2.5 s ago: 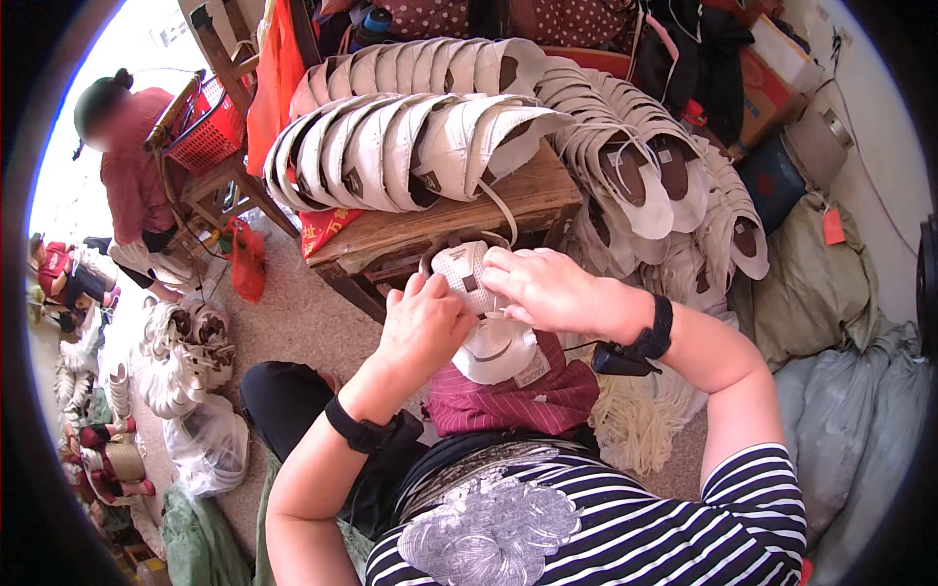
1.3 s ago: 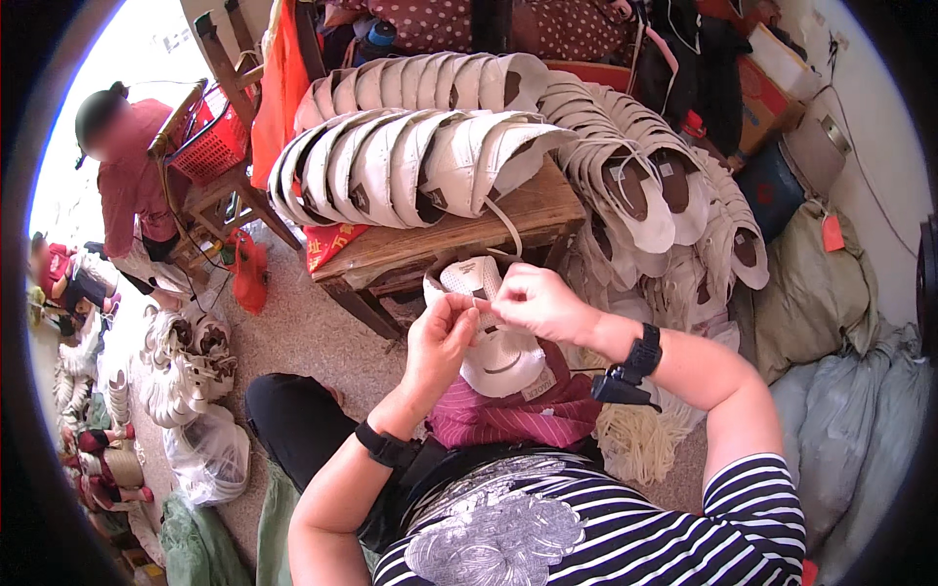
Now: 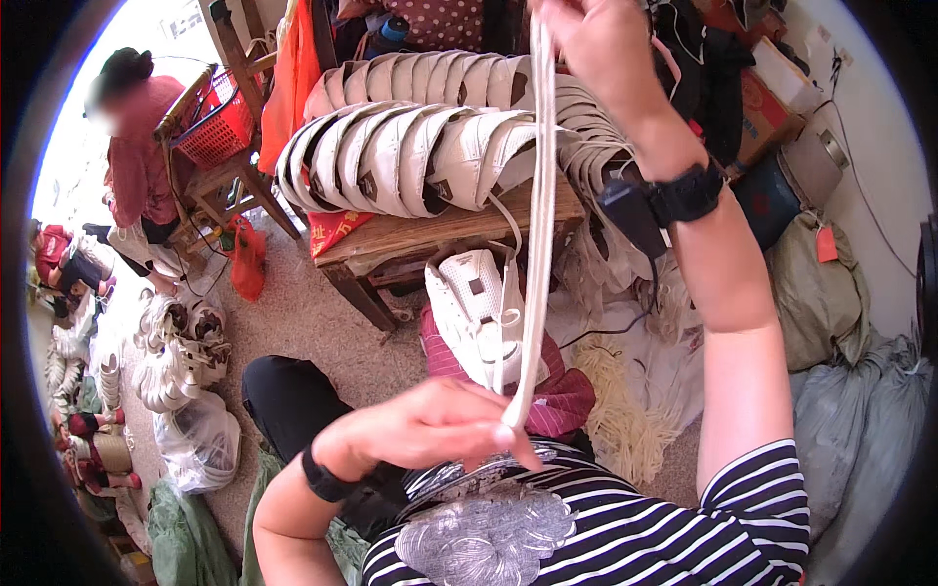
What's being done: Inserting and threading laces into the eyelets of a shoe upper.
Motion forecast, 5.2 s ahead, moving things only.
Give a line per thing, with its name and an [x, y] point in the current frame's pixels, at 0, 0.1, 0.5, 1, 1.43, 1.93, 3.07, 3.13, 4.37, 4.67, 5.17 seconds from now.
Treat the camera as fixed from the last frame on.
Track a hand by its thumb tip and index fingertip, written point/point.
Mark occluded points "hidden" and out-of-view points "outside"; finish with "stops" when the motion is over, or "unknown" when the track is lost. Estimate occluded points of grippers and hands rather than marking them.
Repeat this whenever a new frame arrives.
white shoe upper: [481, 316] [481, 316] [474, 323] [496, 301] [476, 323] [476, 323] [477, 321] [475, 322] [478, 319] stops
white shoelace: [539, 249] [504, 238] [466, 251] [462, 250] [379, 261] [466, 320] [480, 321] stops
left hand: [502, 425]/[514, 450] [440, 363]/[473, 392] [422, 250]/[464, 290] [438, 284]/[463, 354] [270, 253]/[292, 250] [170, 345]/[173, 333] [447, 331]/[455, 349] [445, 329]/[454, 348] [449, 337]/[448, 324] [451, 326]/[447, 322] [462, 272]/[469, 288]
right hand: outside/[540, 5] [515, 97]/[522, 97] [481, 340]/[477, 326] [469, 362]/[470, 348] [492, 287]/[484, 304] [673, 176]/[679, 184] [516, 301]/[517, 307] [514, 302]/[515, 309] [502, 311]/[515, 323] [500, 303]/[510, 314] [511, 312]/[510, 295]

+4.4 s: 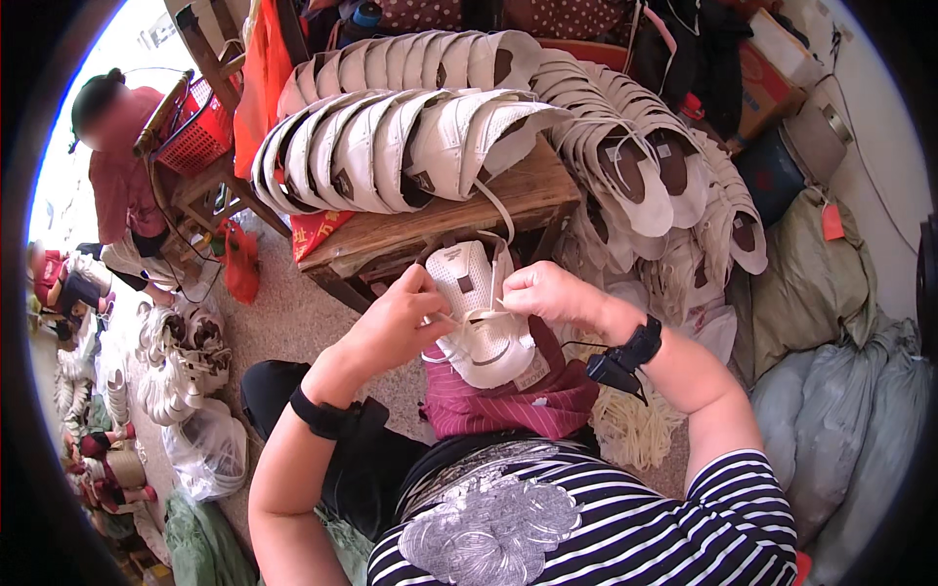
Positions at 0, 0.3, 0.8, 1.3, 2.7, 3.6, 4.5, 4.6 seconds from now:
white shoelace: [476, 315] [478, 316] [473, 320] [453, 321] [408, 255] [513, 237] [504, 266] [502, 267]
left hand: [448, 332]/[447, 319] [450, 321]/[446, 317] [457, 268]/[465, 284] [412, 267]/[421, 261] [426, 303]/[417, 291] [344, 243]/[360, 254] [449, 323]/[447, 313] [437, 313]/[430, 303]
right hand: [503, 304]/[517, 314] [500, 295]/[512, 306] [513, 304]/[511, 286] [497, 300]/[508, 297] [402, 11]/[407, 116] [684, 10]/[672, 15] [651, 73]/[639, 81] [657, 68]/[648, 76]

